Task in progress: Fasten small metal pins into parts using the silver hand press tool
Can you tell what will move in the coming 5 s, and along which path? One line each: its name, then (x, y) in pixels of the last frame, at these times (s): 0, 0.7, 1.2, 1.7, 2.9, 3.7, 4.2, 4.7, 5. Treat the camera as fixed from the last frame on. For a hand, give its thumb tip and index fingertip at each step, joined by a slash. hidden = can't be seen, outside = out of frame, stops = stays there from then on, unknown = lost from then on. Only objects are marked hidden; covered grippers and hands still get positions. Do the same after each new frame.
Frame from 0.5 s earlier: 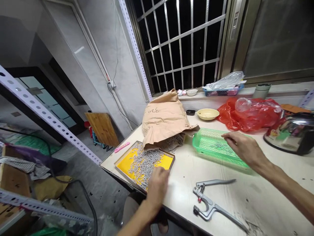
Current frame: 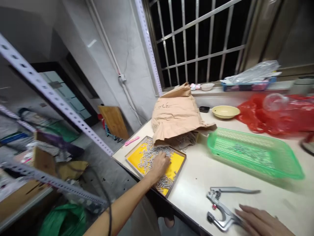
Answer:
silver hand press tool: (229, 212) (228, 209) (230, 210) (230, 209) (229, 207) (232, 209) (242, 209) (240, 204) (225, 201)
small metal pin: hidden (195, 190) (201, 196) (207, 202) (212, 209) hidden hidden hidden hidden
left hand: (169, 162)/(169, 163) (191, 189)/(192, 191) (194, 204)/(195, 203) (209, 200)/(207, 202) (215, 210)/(212, 212) (226, 211)/(224, 200) (241, 216)/(240, 203) (240, 212)/(243, 202) outside/(268, 234)
right hand: (249, 227)/(234, 211) (248, 226)/(239, 213) (248, 225)/(239, 212) (248, 222)/(238, 210) (250, 229)/(241, 183) (251, 222)/(248, 206) (250, 218)/(250, 208) (249, 212)/(248, 202) (248, 191)/(248, 191)

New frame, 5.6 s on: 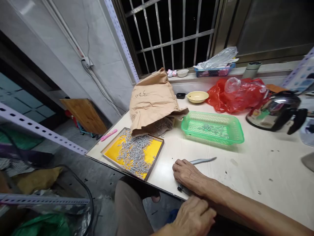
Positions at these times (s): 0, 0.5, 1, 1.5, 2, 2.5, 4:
silver hand press tool: (192, 174) (193, 181) (192, 180) (194, 180) (194, 178) (195, 178) (203, 176)
small metal pin: hidden hidden hidden (149, 145) (181, 174) (183, 180) hidden
left hand: (212, 219)/(216, 214) (142, 152)/(146, 153) (144, 148)/(145, 150) (149, 147)/(149, 149) (183, 174)/(179, 176) (186, 179)/(181, 182) (197, 183)/(201, 166)
right hand: (176, 178)/(178, 180) (214, 127)/(212, 123) (205, 177)/(199, 176) (205, 186)/(201, 185) (205, 184)/(203, 185) (205, 184)/(204, 184) (204, 184)/(203, 168)

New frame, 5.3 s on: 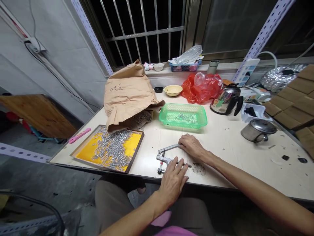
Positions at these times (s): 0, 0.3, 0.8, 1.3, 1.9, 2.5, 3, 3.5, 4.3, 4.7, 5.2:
small metal pin: hidden hidden hidden hidden (156, 163) (160, 165) (161, 165) (162, 164) (161, 164) (159, 167) (159, 169)
left hand: (186, 178)/(189, 167) (189, 184)/(189, 173) (124, 153)/(127, 150) (128, 141)/(129, 143) (159, 159)/(155, 164) (164, 164)/(157, 168) (165, 165)/(158, 168) (165, 163)/(160, 166) (162, 165)/(158, 166) (160, 168)/(157, 170) (160, 169)/(157, 173)
right hand: (180, 145)/(181, 145) (167, 154)/(166, 154) (158, 148)/(157, 149) (182, 138)/(179, 135) (179, 162)/(179, 164) (179, 161)/(179, 163) (179, 161)/(179, 164) (181, 161)/(179, 164) (181, 160)/(179, 163) (179, 162)/(177, 163) (179, 163)/(177, 165)

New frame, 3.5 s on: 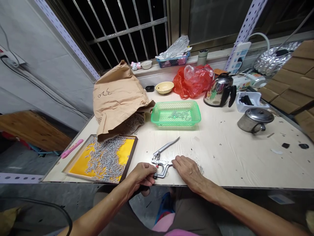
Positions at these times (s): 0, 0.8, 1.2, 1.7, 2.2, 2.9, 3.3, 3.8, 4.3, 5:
silver hand press tool: (166, 164) (166, 163) (165, 166) (165, 167) (165, 167) (166, 165) (169, 163) (168, 159) (163, 162) (159, 167)
left hand: (160, 169)/(156, 173) (157, 171)/(154, 173) (155, 175)/(153, 177) (156, 176)/(154, 180) (159, 175)/(155, 179) (165, 173)/(166, 161) (169, 168)/(169, 158) (168, 163)/(167, 155) (183, 178)/(186, 167) (123, 171)/(127, 166)
right hand: (177, 164)/(175, 168) (177, 163)/(175, 166) (175, 165)/(173, 166) (175, 167)/(174, 169) (173, 171)/(166, 144) (173, 167)/(167, 152) (175, 167)/(173, 160) (174, 161)/(172, 156) (172, 143)/(173, 144) (145, 168)/(147, 170)

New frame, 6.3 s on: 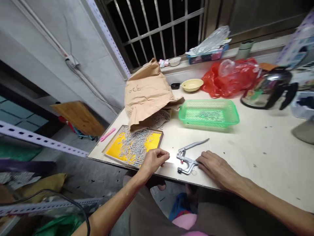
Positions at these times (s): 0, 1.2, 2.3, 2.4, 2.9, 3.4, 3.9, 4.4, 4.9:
silver hand press tool: (191, 162) (192, 162) (199, 157) (198, 156) (197, 156) (187, 162) (188, 163) (191, 162) (192, 162)
small metal pin: (169, 155) (182, 167) hidden hidden hidden hidden hidden hidden hidden
small metal pin: hidden hidden hidden hidden hidden hidden hidden (153, 136) (180, 163)
left hand: (169, 155)/(168, 157) (187, 167)/(179, 172) (199, 163)/(198, 154) (200, 161)/(198, 156) (200, 164)/(202, 155) (213, 188)/(217, 175) (144, 147)/(147, 145) (155, 138)/(154, 140) (185, 161)/(177, 166)
right hand: (199, 164)/(198, 166) (202, 171)/(196, 142) (206, 161)/(205, 157) (206, 159)/(205, 158) (203, 154)/(204, 151) (189, 155)/(187, 154) (174, 158)/(173, 158) (199, 155)/(200, 156) (202, 166)/(201, 167)

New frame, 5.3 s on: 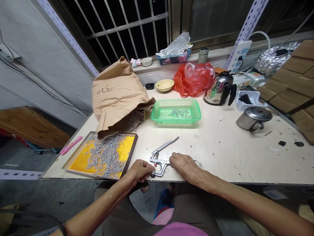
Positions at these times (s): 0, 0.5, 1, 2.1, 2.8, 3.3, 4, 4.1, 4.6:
silver hand press tool: (164, 163) (164, 165) (166, 163) (161, 160) (159, 168) (159, 168) (162, 168) (162, 167) (163, 163)
small metal pin: (155, 169) (155, 171) hidden hidden (150, 144) hidden hidden hidden hidden
small metal pin: hidden hidden hidden hidden hidden hidden (122, 156) (122, 155) (154, 165)
left hand: (158, 168)/(152, 174) (160, 172)/(151, 177) (162, 166)/(160, 161) (173, 173)/(178, 165) (124, 157)/(128, 153) (126, 158)/(128, 162) (121, 158)/(124, 162) (122, 156)/(125, 158) (155, 164)/(152, 170)
right hand: (174, 165)/(173, 167) (174, 170)/(169, 143) (173, 166)/(174, 157) (174, 143)/(176, 144) (154, 145)/(152, 145) (170, 141)/(166, 138) (171, 168)/(171, 170) (171, 168)/(172, 170) (171, 163)/(172, 166)

